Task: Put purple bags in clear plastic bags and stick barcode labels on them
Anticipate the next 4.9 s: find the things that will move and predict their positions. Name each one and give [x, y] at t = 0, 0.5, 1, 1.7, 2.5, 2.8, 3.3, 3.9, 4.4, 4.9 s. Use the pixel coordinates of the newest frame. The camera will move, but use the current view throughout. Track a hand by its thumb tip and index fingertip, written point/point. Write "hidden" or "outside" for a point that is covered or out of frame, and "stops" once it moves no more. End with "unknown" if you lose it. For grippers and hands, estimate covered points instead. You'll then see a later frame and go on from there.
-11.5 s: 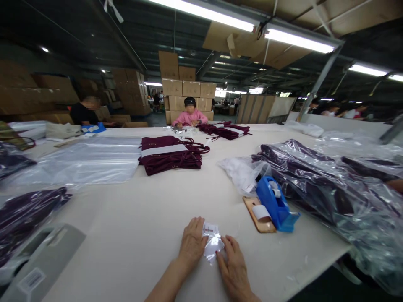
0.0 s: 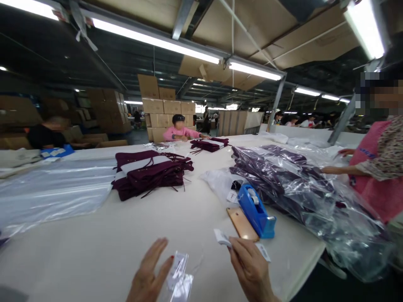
rubber-banded bundle of barcode labels: [224, 239] outside outside outside outside [215, 295] outside stops
left hand: [166, 259]/[168, 242] outside outside outside [191, 275]/[205, 284] [215, 267]/[208, 262] outside outside outside outside

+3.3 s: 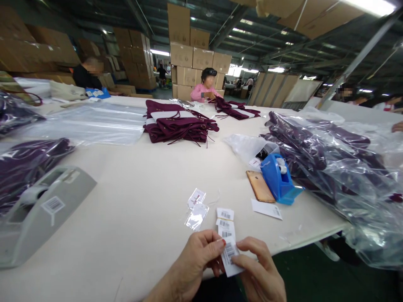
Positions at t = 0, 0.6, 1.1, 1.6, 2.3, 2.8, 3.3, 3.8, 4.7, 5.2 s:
single barcode sticker: [230, 257] [222, 256] [220, 255] [219, 269] [214, 246] [212, 263] [213, 266] [208, 263] [223, 282] [215, 291]
small white sticker backing paper: hidden hidden hidden hidden hidden hidden hidden hidden [163, 258] [155, 256]
left hand: [231, 243]/[227, 252] [224, 260]/[224, 264] [218, 262]/[220, 265] [212, 277]/[215, 276] [219, 260]/[220, 257] [217, 267]/[215, 277] [214, 269]/[213, 281] [216, 270]/[208, 282] [165, 260]/[160, 275] [166, 260]/[169, 252]
right hand: [243, 261]/[235, 261] [233, 264]/[227, 258] [231, 264]/[227, 242] [222, 254]/[219, 259] [222, 255]/[221, 261] [222, 274]/[212, 255] [218, 282]/[210, 262] unknown

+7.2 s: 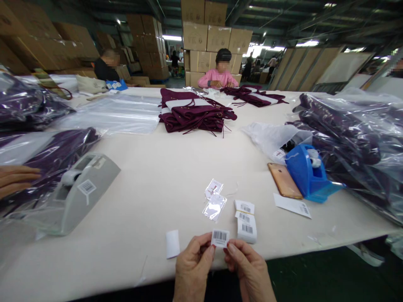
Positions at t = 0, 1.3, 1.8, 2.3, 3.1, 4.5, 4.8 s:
white hang tag in clear sleeve: [213, 189] [213, 189] [217, 186] [207, 192] [188, 229] [163, 229] [147, 224]
single barcode sticker: [220, 237] [251, 211] [247, 206] [243, 200] [212, 194] [190, 189] [174, 188]
left hand: [217, 245]/[216, 235] [205, 208]/[208, 202] [220, 190]/[212, 181] [201, 194]/[204, 201] [179, 234]/[184, 248] [161, 222]/[161, 236] [140, 223]/[138, 236]
right hand: [228, 243]/[226, 244] [256, 238]/[253, 223] unknown

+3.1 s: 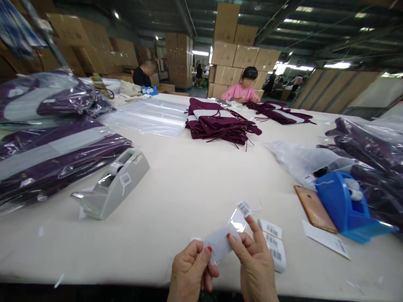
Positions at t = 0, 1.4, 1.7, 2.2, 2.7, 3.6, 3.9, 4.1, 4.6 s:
white hang tag in clear sleeve: [222, 241] [194, 235] [177, 226] [173, 225] [173, 223] [169, 223] stops
single barcode sticker: [244, 209] [219, 198] [202, 194] [199, 193] [198, 192] [175, 221] stops
left hand: [213, 244]/[212, 260] [192, 227]/[188, 241] [170, 223]/[165, 236] [156, 226]/[156, 224] [163, 230]/[170, 228] [167, 233]/[172, 232] [167, 234]/[172, 232] [167, 234]/[172, 231] [166, 234]/[174, 228]
right hand: [232, 232]/[244, 216] [207, 222]/[220, 203] [189, 212]/[203, 198] [186, 213]/[199, 197] [188, 213]/[201, 195] [175, 216]/[182, 223] [176, 221]/[182, 226] stops

